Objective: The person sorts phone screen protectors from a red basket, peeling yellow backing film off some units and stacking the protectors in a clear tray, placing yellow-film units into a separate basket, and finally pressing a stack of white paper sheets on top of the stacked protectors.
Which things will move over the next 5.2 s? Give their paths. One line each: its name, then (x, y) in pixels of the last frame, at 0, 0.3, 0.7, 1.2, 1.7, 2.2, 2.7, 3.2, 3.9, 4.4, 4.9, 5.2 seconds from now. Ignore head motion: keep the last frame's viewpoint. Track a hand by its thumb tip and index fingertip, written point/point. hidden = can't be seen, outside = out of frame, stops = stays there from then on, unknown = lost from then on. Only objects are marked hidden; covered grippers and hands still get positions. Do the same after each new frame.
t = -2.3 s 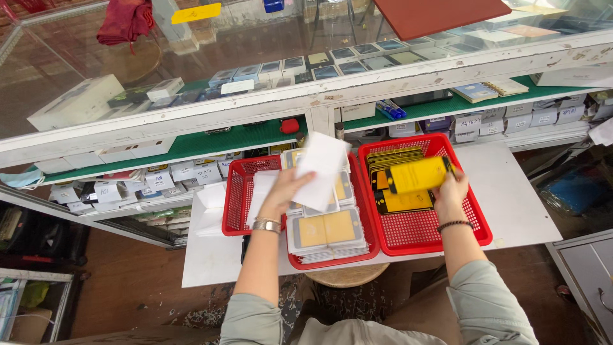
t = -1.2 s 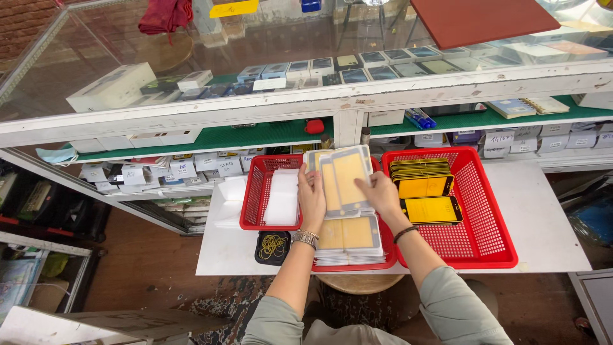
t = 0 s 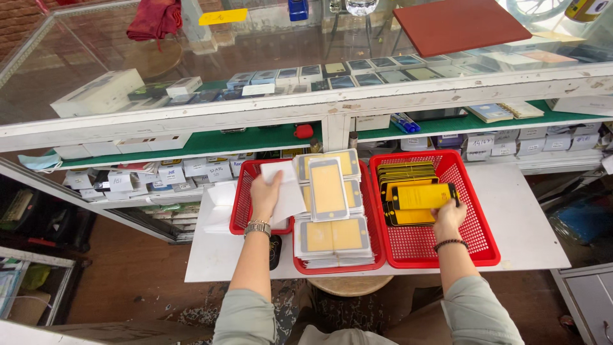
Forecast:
white protective sleeve: (284, 190) (272, 205) (277, 199) (270, 199) (270, 199) (270, 199) hidden hidden hidden hidden hidden hidden
yellow and black screen protector: (423, 196) (418, 209) (422, 211) (422, 211) (422, 211) hidden hidden hidden hidden hidden hidden hidden
white protective sleeve: (328, 188) (328, 188) (330, 187) (324, 172) (335, 193) (307, 186) (272, 203) (269, 203) (269, 203) (269, 203) hidden hidden
yellow and black screen protector: (328, 189) (328, 189) (330, 188) (325, 173) (337, 187) (417, 201) (422, 218) (422, 218) (422, 218) (422, 218) (422, 218) hidden
white protective sleeve: hidden hidden hidden hidden hidden (329, 188) (329, 188) (331, 187) (351, 169) (331, 171) (280, 189) (272, 209)
yellow and black screen protector: hidden hidden hidden hidden hidden (329, 189) (329, 189) (331, 188) (351, 170) (328, 165) (418, 162) (418, 210)
left hand: (282, 172)/(276, 173) (264, 197)/(249, 184) (280, 203)/(251, 170) (318, 152)/(321, 148) (347, 178)/(348, 178) (306, 168)/(305, 172) (260, 191)/(254, 188) (293, 166)/(265, 154) (324, 181)/(315, 170) (328, 158)/(334, 156) (285, 175)/(282, 180) (268, 192)/(253, 193)
right hand: (453, 192)/(455, 192) (438, 197)/(443, 207) (334, 198)/(354, 183) (343, 179)/(342, 181) (353, 159)/(351, 155) (447, 193)/(444, 192) (395, 175)/(406, 168) (339, 186)/(350, 186) (355, 170)/(359, 171) (341, 175)/(338, 176) (450, 155)/(449, 157) (444, 203)/(444, 204)

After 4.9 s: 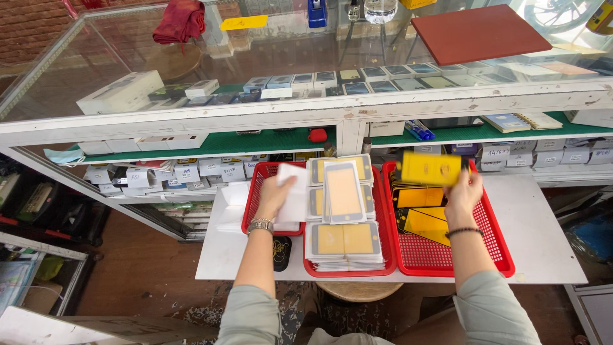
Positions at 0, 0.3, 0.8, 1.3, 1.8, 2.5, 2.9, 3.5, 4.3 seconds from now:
white protective sleeve: (291, 192) (282, 211) (284, 208) (284, 208) (284, 208) (284, 208) hidden hidden hidden
yellow and black screen protector: (431, 170) (429, 218) (429, 220) (429, 220) (429, 220) (429, 220) hidden hidden hidden
white protective sleeve: (344, 191) (344, 191) (342, 186) (368, 174) (344, 175) (342, 208) (279, 200) (286, 201) (286, 201)
yellow and black screen protector: (344, 192) (344, 192) (342, 187) (368, 175) (342, 173) (425, 166) (428, 218) stops
white protective sleeve: hidden hidden hidden (345, 194) hidden hidden (343, 193) (351, 185) (350, 176)
yellow and black screen protector: hidden hidden hidden (345, 195) hidden hidden (342, 194) (351, 186) (348, 169)
left hand: (297, 178)/(294, 183) (279, 194)/(264, 195) (331, 187)/(320, 165) (340, 183)/(327, 170) (344, 165)/(350, 164) (349, 191)/(350, 191) (271, 193)/(267, 184) (296, 179)/(267, 161) (352, 170)/(356, 169)
right hand: (463, 165)/(462, 167) (456, 212)/(456, 214) (340, 197)/(371, 169) (370, 180)/(377, 175) (359, 189)/(357, 185) (438, 165)/(444, 161) (452, 211)/(450, 209) (357, 196)/(377, 182) (364, 185)/(362, 184)

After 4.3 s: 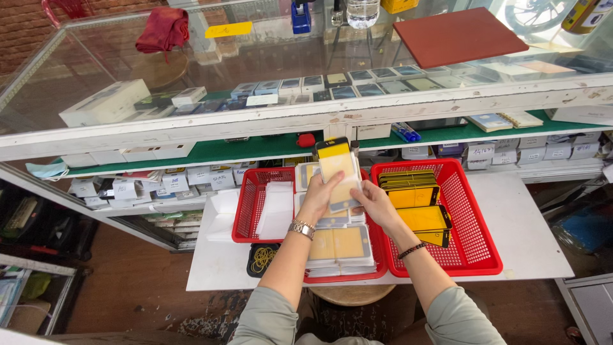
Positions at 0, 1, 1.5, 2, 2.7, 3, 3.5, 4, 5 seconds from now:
white protective sleeve: (340, 179) (315, 192) (277, 211) (272, 215) (272, 215) hidden hidden hidden hidden
yellow and black screen protector: (337, 172) (412, 220) (417, 220) (417, 220) (417, 220) hidden hidden hidden hidden
white protective sleeve: hidden (337, 194) (343, 189) (335, 174) (343, 211) (293, 190) (277, 205) (272, 213) (272, 213)
yellow and black screen protector: hidden (336, 195) (343, 190) (336, 177) (409, 155) (423, 214) (414, 221) (423, 221) (423, 221)
white protective sleeve: hidden hidden hidden hidden hidden (328, 197) (328, 197) (342, 197) (353, 200)
yellow and black screen protector: hidden hidden hidden hidden hidden (327, 198) (327, 198) (342, 198) (356, 194)
left hand: (342, 173)/(346, 172) (311, 176)/(308, 176) (272, 213)/(259, 191) (335, 159)/(341, 155) (353, 199)/(355, 195) (296, 182)/(286, 180) (281, 195)/(268, 183) (339, 189)/(325, 182) (362, 191)/(364, 188)
right hand: (354, 188)/(352, 187) (421, 197)/(449, 194) (338, 201)/(367, 176) (347, 190)/(346, 184) (437, 144)/(435, 143) (447, 211)/(447, 205) (422, 199)/(448, 204) (340, 203)/(362, 178) (371, 165)/(370, 162)

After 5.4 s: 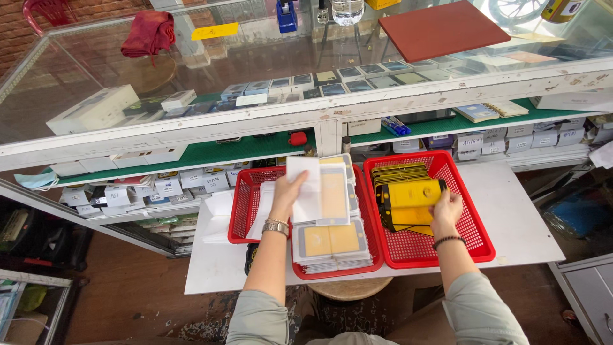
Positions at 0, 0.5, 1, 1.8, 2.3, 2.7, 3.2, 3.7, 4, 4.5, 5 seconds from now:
white protective sleeve: (305, 189) (266, 215) (274, 204) (268, 211) hidden hidden hidden hidden hidden hidden hidden
yellow and black screen protector: (414, 194) (405, 212) (406, 210) (406, 210) (406, 210) hidden hidden hidden hidden hidden hidden
white protective sleeve: (333, 194) (333, 194) (349, 185) (333, 185) (308, 200) (273, 210) (274, 203) (268, 207) stops
yellow and black screen protector: (333, 195) (333, 195) (349, 186) (333, 183) (353, 155) (393, 178) (402, 177) (411, 211) hidden hidden hidden
left hand: (308, 171)/(308, 172) (265, 206)/(252, 200) (279, 198)/(253, 181) (337, 179)/(340, 178) (319, 190)/(318, 188) (272, 193)/(261, 190) (288, 203)/(267, 183) (396, 196)/(400, 192) (391, 225)/(393, 224) (391, 217)/(396, 201) (401, 196)/(394, 182)
right hand: (447, 182)/(445, 187) (404, 194)/(434, 193) (351, 193)/(364, 184) (354, 164)/(355, 160) (376, 148)/(378, 141) (412, 178)/(416, 176) (422, 174)/(423, 171) (434, 204)/(424, 201) (430, 216)/(416, 209) (424, 208)/(414, 205) (413, 210)/(419, 202)

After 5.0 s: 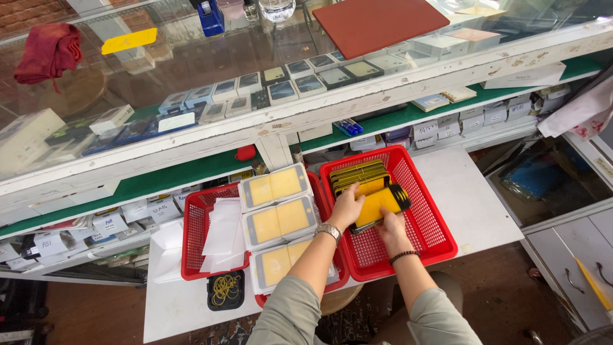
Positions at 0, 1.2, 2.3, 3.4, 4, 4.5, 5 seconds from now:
stack of yellow and black screen protectors: (377, 207) (368, 202) (332, 177) (293, 206) (291, 226) (283, 206) (326, 209)
left hand: (367, 193)/(359, 178) (390, 211)/(355, 192) (344, 170)/(350, 172) (287, 192)/(312, 187) (298, 223)/(310, 219) (293, 204)/(299, 190) (342, 215)/(323, 171)
right hand: (380, 204)/(386, 194) (372, 210)/(378, 191) (332, 206)/(340, 185) (318, 186)/(322, 179) (318, 154)/(302, 171) (315, 192)/(315, 199) (330, 199)/(328, 190)

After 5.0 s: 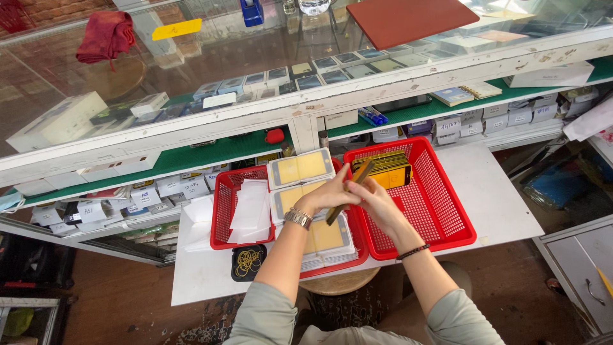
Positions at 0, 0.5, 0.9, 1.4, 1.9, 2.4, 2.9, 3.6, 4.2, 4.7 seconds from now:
stack of yellow and black screen protectors: (349, 192) (392, 184) stops
bundle of sleeved screen protectors: (292, 199) (292, 199) (292, 199) (292, 201) (282, 198) (288, 216) (290, 189) (312, 206) (315, 197) (317, 211)
white protective sleeve: hidden hidden hidden hidden hidden hidden hidden hidden (318, 192) (304, 171)
yellow and black screen protector: hidden hidden hidden hidden hidden hidden hidden hidden (319, 193) (305, 175)
left hand: (362, 202)/(345, 161) (331, 175)/(315, 160) (301, 173)/(295, 165) (282, 195)/(281, 195) (268, 178)/(264, 173) (301, 179)/(315, 182) (274, 174)/(289, 166) (310, 189)/(304, 184) (305, 185)/(294, 178) (296, 159)/(303, 156)
right hand: (352, 185)/(349, 179) (400, 165)/(394, 170) (395, 165)/(390, 169) (332, 181)/(341, 185) (329, 177)/(324, 175) (305, 202)/(308, 196) (316, 208)/(323, 205) (370, 192)/(378, 193) (329, 190)/(331, 195) (319, 194)/(316, 191)

